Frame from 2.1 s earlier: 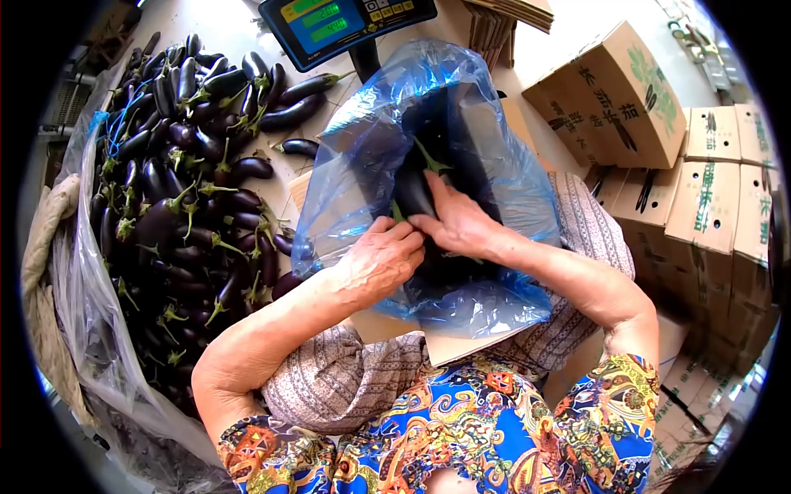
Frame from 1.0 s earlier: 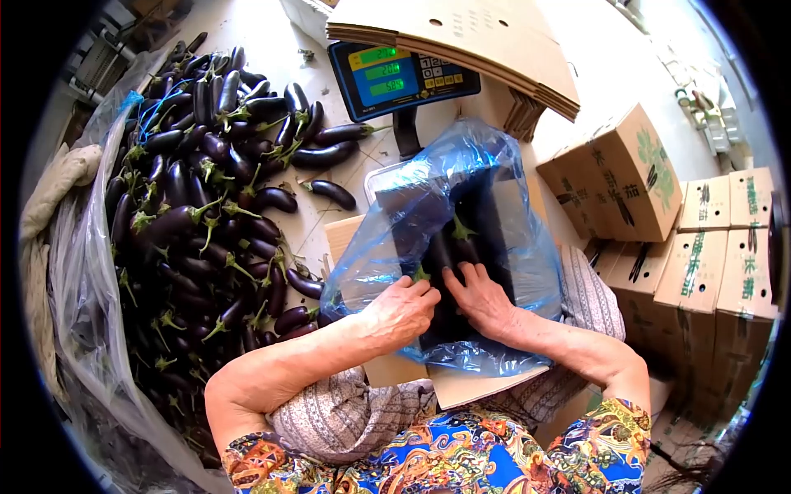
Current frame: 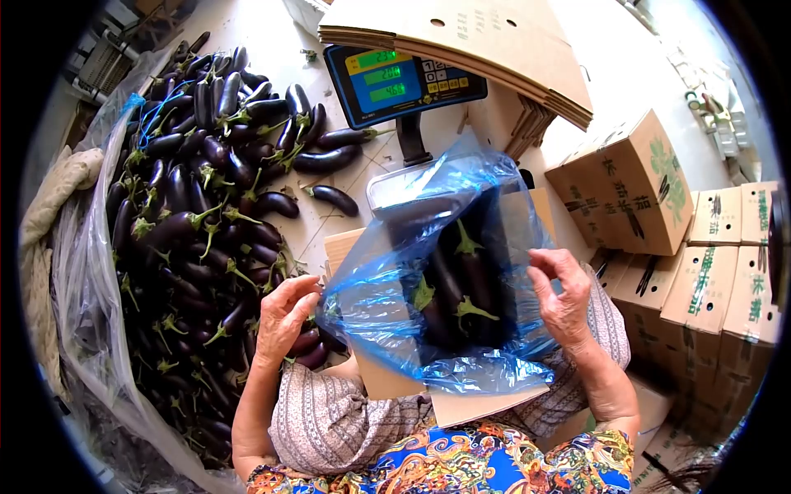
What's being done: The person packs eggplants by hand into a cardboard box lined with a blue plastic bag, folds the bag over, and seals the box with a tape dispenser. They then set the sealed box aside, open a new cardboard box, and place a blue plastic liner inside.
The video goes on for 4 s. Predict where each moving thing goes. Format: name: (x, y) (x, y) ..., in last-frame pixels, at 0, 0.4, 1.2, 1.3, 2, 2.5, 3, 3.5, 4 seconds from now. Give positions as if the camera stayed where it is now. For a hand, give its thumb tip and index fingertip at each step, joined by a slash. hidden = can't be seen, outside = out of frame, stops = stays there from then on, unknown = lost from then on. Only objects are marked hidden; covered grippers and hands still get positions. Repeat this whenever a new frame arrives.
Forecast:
blue plastic liner bag: (442, 272) (444, 273) (442, 278) (458, 276) (458, 276) (458, 276) (458, 276) (458, 276) (473, 317)
dark eggplant with broad green cap: (446, 282) (446, 282) (444, 277) (443, 278) (399, 279) (326, 327) (447, 324) (445, 327) (450, 330)
dark eggplant with curved stem: (438, 321) (438, 321) (438, 321) (438, 321) (438, 321) (469, 312) (480, 315) (475, 313) (483, 322)
left hand: (315, 297)/(316, 280) (274, 275)/(278, 266) (283, 260)/(284, 240) (366, 299)/(377, 272) (401, 303)/(393, 226) (317, 350)/(286, 283) (459, 297)/(437, 264) (439, 348)/(449, 311) (360, 388)/(361, 382)
right hand: (531, 270)/(536, 253) (543, 255)/(548, 239) (478, 313)/(478, 306) (484, 313)/(480, 306) (478, 344)/(483, 315) (450, 297)/(465, 272) (452, 288)/(473, 261) (464, 330)/(487, 290) (521, 435)/(523, 428)

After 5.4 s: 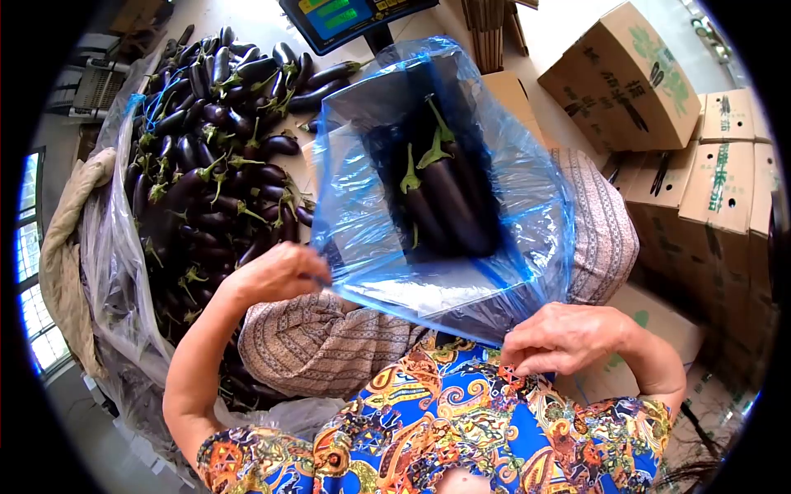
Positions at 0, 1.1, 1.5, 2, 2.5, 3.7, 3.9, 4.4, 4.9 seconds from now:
dark eggplant with curved stem: (456, 204) (451, 205) (455, 202) (438, 202) stops
pair of dark purple eggplants: (276, 146) (276, 146) (276, 146) (276, 146) (276, 146) (272, 151) (275, 150) (228, 142) (231, 100)
left hand: (317, 292)/(326, 285) (412, 166)/(407, 159) (412, 156)/(405, 152) (408, 166)/(408, 150) (278, 210)/(282, 198) (279, 149)/(279, 134) (282, 145)/(281, 136) (224, 136)/(228, 130) (251, 135)/(213, 66)
right hand: (522, 372)/(515, 361) (437, 205)/(464, 172) (441, 193)/(463, 161) (447, 229)/(460, 194) (451, 143)/(437, 123) (441, 185)/(435, 169) (438, 181)/(432, 166) (431, 166)/(422, 146) (429, 145)/(428, 118)

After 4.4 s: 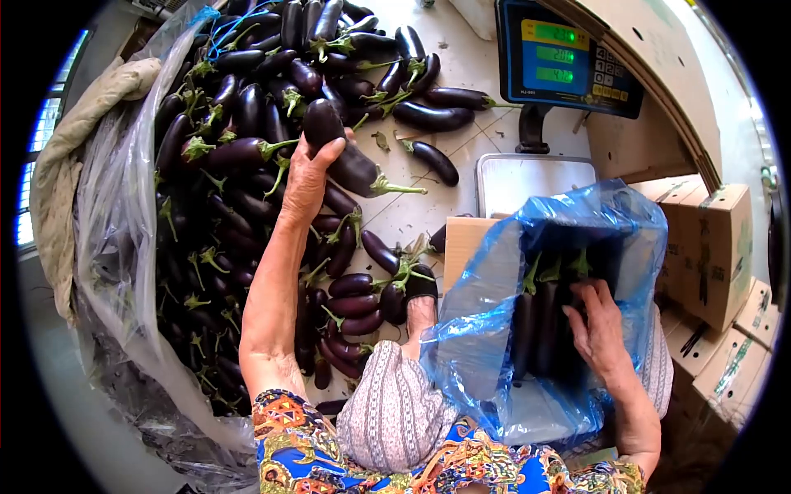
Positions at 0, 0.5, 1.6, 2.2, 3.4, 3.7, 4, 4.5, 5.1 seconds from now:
blue plastic liner bag: (550, 315) (550, 315) (550, 315) (550, 315) (550, 315) (550, 315) (550, 315) (557, 342) (592, 350)
pair of dark purple eggplants: (340, 148) (568, 277) (588, 249) (611, 260) (598, 258) (573, 253) (567, 250) stops
left hand: (341, 140)/(340, 126) (562, 344)/(594, 176) (595, 291)/(644, 245) (603, 290)/(650, 250) (577, 289)/(625, 269) (558, 272)/(582, 243) (564, 272)/(585, 242) (506, 258)/(504, 236) (512, 290)/(496, 297)
right hand: (573, 310)/(577, 290) (572, 278)/(583, 250) (590, 251)/(574, 237) (616, 292)/(615, 239) (624, 295)/(615, 244) (610, 304)/(602, 263) (583, 281)/(586, 264) (624, 254)/(631, 246) (691, 282)/(687, 282)

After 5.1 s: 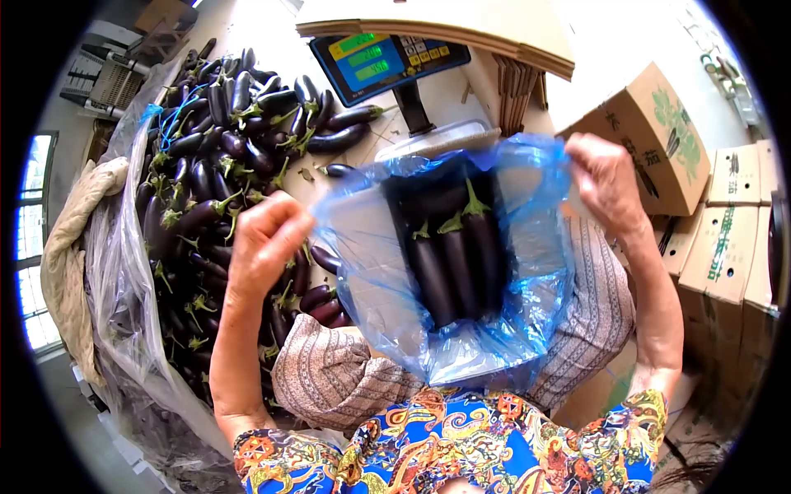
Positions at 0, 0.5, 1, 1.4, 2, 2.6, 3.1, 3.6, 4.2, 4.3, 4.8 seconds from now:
blue plastic liner bag: (447, 259) (456, 283) (451, 276) (451, 276) (420, 254) (436, 242) stops
long purple eggplant: hidden (284, 232) (284, 232) (284, 232) (284, 232) (284, 232) (284, 232) (286, 231) (261, 255) (249, 248) (416, 219)
left hand: (313, 221)/(308, 231) (416, 439)/(434, 425) (382, 292)/(387, 257) (390, 308)/(396, 261) (315, 198)/(324, 197) (331, 273)/(335, 273) (320, 277)/(319, 272) (302, 228)/(271, 230) (270, 279)/(255, 257) (267, 279)/(237, 254) (395, 301)/(395, 216)
right hand: (569, 159)/(564, 162) (510, 320)/(506, 313) (525, 228)/(529, 204) (497, 280)/(499, 222) (493, 104)/(487, 108) (507, 70)/(514, 78) (554, 98)/(548, 108) (443, 217)/(428, 208) (434, 234)/(426, 228) (432, 235)/(425, 228) (416, 241)/(436, 194)

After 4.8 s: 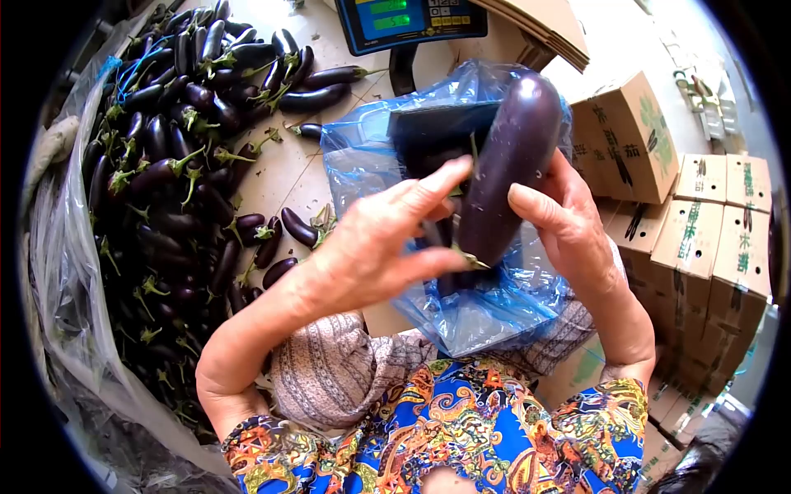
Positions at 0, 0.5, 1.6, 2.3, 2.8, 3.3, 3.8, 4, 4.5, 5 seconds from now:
dark eggplant with broad green cap: (442, 266) (442, 266) (442, 266) (442, 266) (442, 266) (442, 266) (442, 266) (441, 247) (452, 259) (533, 322)
long purple eggplant: (507, 167) (439, 198) (437, 188) (441, 186) (441, 186) (438, 196) (460, 145) (424, 156) (378, 159) (472, 239)
left hand: (451, 261)/(469, 162) (414, 210)/(413, 182) (399, 229)/(407, 200) (295, 245)/(297, 231) (303, 248)/(305, 235) (288, 221)/(285, 199) (457, 173)/(480, 110) (432, 190)/(413, 103) (378, 182)/(356, 117) (480, 222)/(468, 164)
right hand: (514, 188)/(504, 147) (437, 182)/(453, 156) (435, 207)/(455, 163) (504, 214)/(501, 194) (491, 224)/(488, 204) (468, 244)/(474, 220) (551, 166)/(512, 196) (435, 201)/(438, 203) (448, 236)/(439, 217) (573, 330)/(568, 323)

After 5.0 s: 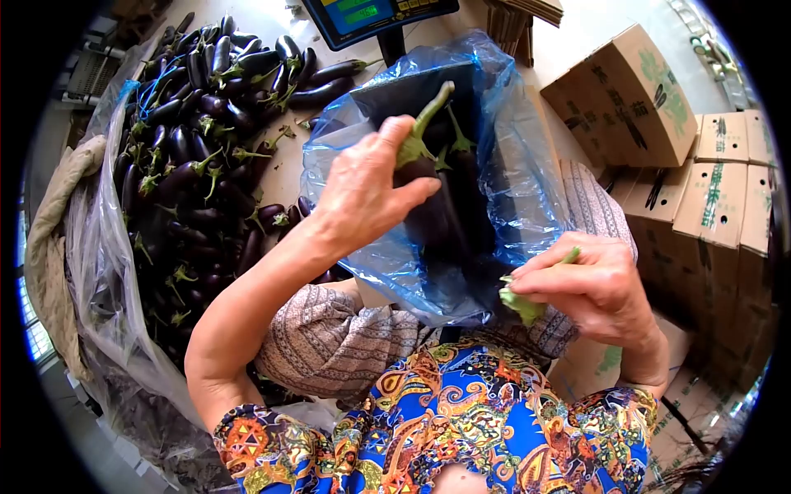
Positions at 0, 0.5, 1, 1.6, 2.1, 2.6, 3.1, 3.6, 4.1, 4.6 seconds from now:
dark eggplant with broad green cap: (492, 287) (563, 238) (545, 194) (245, 263) (251, 309) (243, 328) (243, 328) (243, 328) hidden hidden
long purple eggplant: (426, 200) (433, 233) (425, 232) stops
plump eggplant with long stem: hidden hidden hidden hidden (244, 257) (248, 251) (232, 236) (230, 194) (278, 126) (436, 170)
left hand: (431, 182)/(410, 127) (445, 218)/(411, 208) (455, 216)/(471, 136) (259, 275)/(244, 255) (262, 306)/(239, 309) (258, 257)/(239, 248) (251, 227)/(227, 228) (236, 205)/(243, 197) (265, 169)/(284, 117) (348, 188)/(354, 163)
right hand: (535, 296)/(522, 286) (623, 210)/(617, 193) (614, 148)/(597, 130) (448, 206)/(425, 188) (454, 225)/(429, 185) (450, 222)/(427, 182) (451, 224)/(428, 182) (448, 221)/(423, 180) (345, 164)/(347, 96) (430, 167)/(455, 129)

